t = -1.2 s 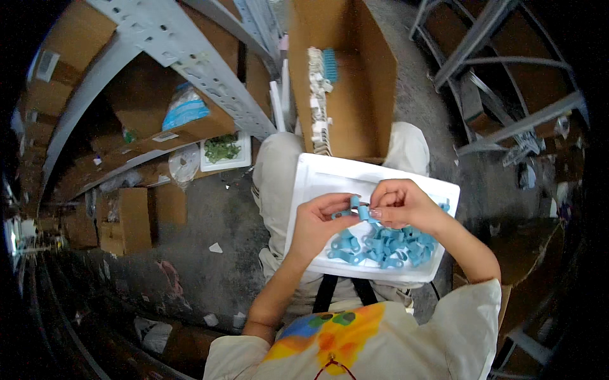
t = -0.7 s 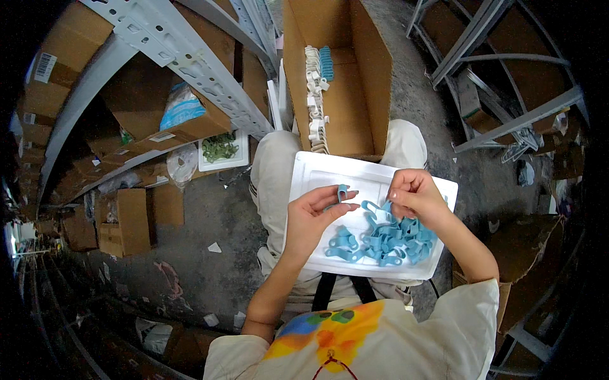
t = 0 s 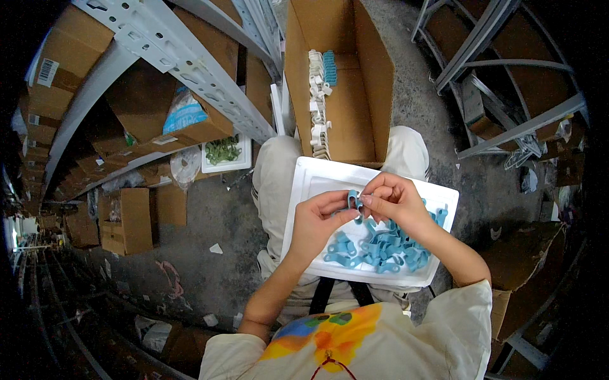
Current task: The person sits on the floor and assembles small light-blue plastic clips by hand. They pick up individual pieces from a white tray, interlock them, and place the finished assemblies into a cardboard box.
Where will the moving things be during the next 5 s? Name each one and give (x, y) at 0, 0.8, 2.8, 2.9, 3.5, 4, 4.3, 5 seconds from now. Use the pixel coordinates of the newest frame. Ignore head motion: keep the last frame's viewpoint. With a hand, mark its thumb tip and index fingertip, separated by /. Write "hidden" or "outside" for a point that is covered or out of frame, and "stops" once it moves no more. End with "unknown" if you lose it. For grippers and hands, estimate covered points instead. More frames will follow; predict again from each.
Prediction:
stack of light-blue plastic clips: (353, 200) (349, 202) (345, 214) (344, 214) (354, 211) (362, 208) (368, 201) (362, 212)
left hand: (356, 215)/(351, 194) (356, 216)/(352, 195) (357, 224)/(359, 203) (356, 223)/(359, 204) (348, 212)/(356, 203) (342, 210)/(363, 205) (350, 218)/(359, 216) (357, 226)/(361, 219)
right hand: (366, 199)/(365, 197) (382, 193)/(383, 188) (364, 212)/(359, 201) (364, 212)/(359, 200) (359, 225)/(348, 205) (364, 227)/(356, 211) (365, 223)/(361, 212) (364, 223)/(352, 193)

